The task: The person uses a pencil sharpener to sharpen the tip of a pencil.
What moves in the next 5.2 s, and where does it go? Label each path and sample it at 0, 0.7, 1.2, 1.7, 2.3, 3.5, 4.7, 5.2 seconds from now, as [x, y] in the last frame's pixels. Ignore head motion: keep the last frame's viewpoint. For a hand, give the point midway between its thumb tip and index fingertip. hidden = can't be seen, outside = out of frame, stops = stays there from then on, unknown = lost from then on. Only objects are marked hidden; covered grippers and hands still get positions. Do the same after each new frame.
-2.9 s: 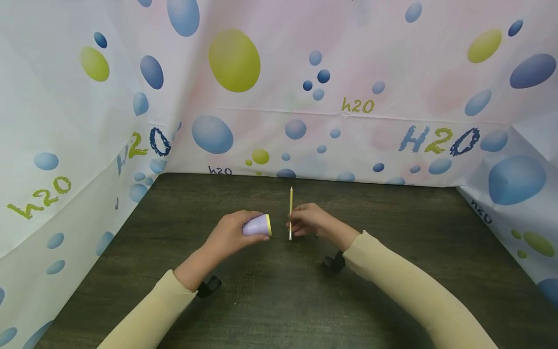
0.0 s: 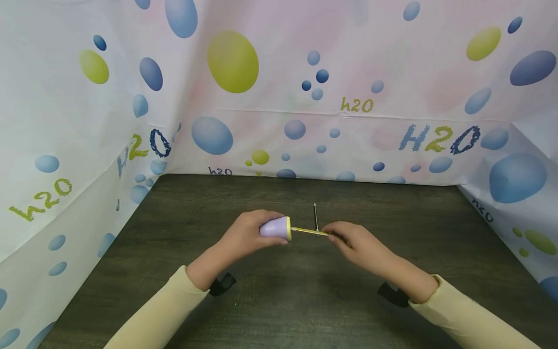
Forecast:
lavender pencil sharpener with yellow rim: [276, 228] [282, 236] [284, 238] [293, 251] [287, 245] [287, 238] [293, 245] [285, 243]
yellow pencil: [316, 233] [319, 235] [321, 239] [327, 253] [326, 241] [324, 239] [327, 250] [322, 236]
left hand: [284, 231] [289, 239] [293, 243] [296, 249] [296, 244] [298, 245] [299, 248] [292, 242]
right hand: [323, 237] [317, 237] [316, 239] [320, 257] [316, 240] [316, 244] [320, 254] [315, 239]

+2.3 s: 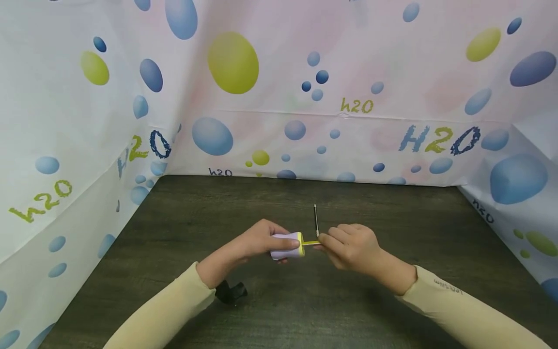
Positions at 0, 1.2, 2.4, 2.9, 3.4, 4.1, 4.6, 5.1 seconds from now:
right hand: [315, 241] [315, 245] [320, 255] [315, 240] [313, 244] [313, 243] [318, 253] [316, 243]

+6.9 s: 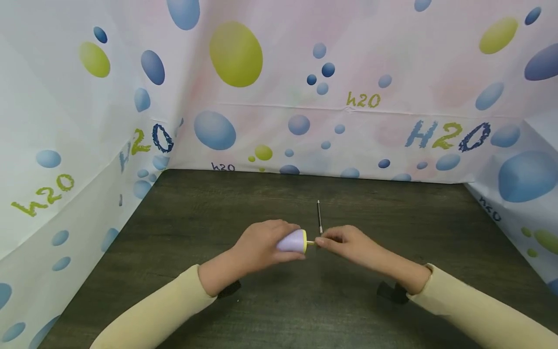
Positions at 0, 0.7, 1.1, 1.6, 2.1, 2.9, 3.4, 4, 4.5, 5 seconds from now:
lavender pencil sharpener with yellow rim: [292, 241] [293, 243] [284, 235] [287, 244] [287, 240] [297, 249] [287, 249] [302, 249] [287, 252] [295, 238]
yellow pencil: [329, 243] [324, 237] [322, 233] [324, 244] [324, 241] [331, 252] [327, 242] [336, 252] [328, 245] [330, 240]

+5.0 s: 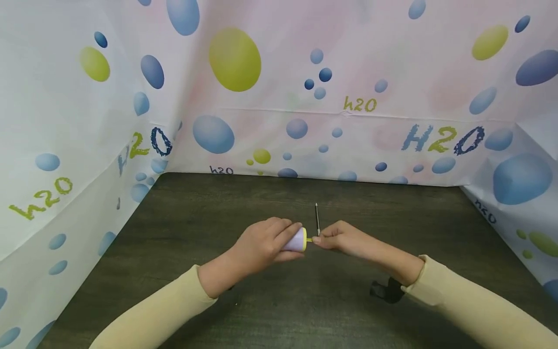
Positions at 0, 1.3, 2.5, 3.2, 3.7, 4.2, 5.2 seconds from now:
lavender pencil sharpener with yellow rim: [293, 240] [293, 241] [286, 249] [299, 253] [283, 249] [297, 250] [295, 245]
yellow pencil: [328, 241] [330, 243] [325, 240] [332, 256] [322, 240] [331, 255] [331, 249]
right hand: [322, 247] [318, 252] [318, 243] [326, 258] [317, 242] [327, 258] [317, 257]

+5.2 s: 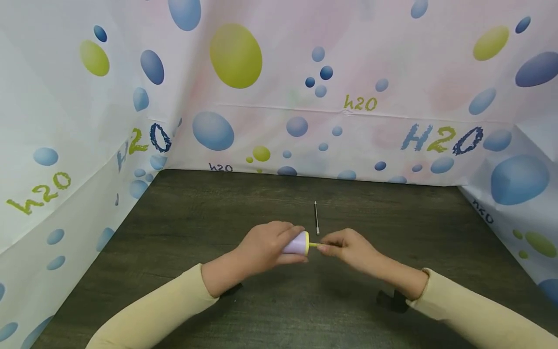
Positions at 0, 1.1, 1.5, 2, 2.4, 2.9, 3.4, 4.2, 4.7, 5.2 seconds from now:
lavender pencil sharpener with yellow rim: [295, 243] [294, 249] [286, 245] [291, 243] [293, 239] [287, 246] [294, 237] [293, 232] [289, 239] [296, 238]
yellow pencil: [330, 247] [328, 252] [323, 237] [329, 244] [328, 241] [326, 240] [330, 242] [329, 237] [327, 231] [331, 242]
left hand: [304, 250] [301, 250] [298, 244] [306, 251] [302, 243] [299, 242] [302, 239] [304, 239] [301, 237] [306, 244]
right hand: [316, 255] [327, 257] [318, 243] [325, 249] [320, 246] [321, 237] [324, 247] [320, 248] [321, 235] [325, 251]

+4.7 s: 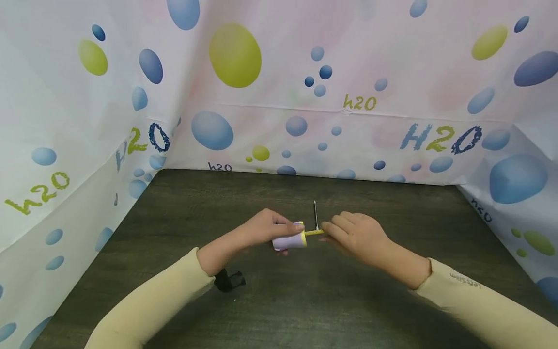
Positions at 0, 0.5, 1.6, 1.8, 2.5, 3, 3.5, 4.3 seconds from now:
lavender pencil sharpener with yellow rim: [289, 238] [296, 238] [289, 233] [294, 245] [282, 226] [286, 232] [285, 233] [253, 220]
yellow pencil: [327, 231] [330, 241] [325, 237] [328, 253] [319, 229] [323, 233] [322, 236] [347, 226]
left hand: [300, 236] [305, 243] [299, 239] [301, 244] [292, 231] [294, 235] [291, 237] [262, 223]
right hand: [321, 235] [324, 251] [322, 242] [327, 261] [321, 233] [324, 236] [323, 239] [355, 234]

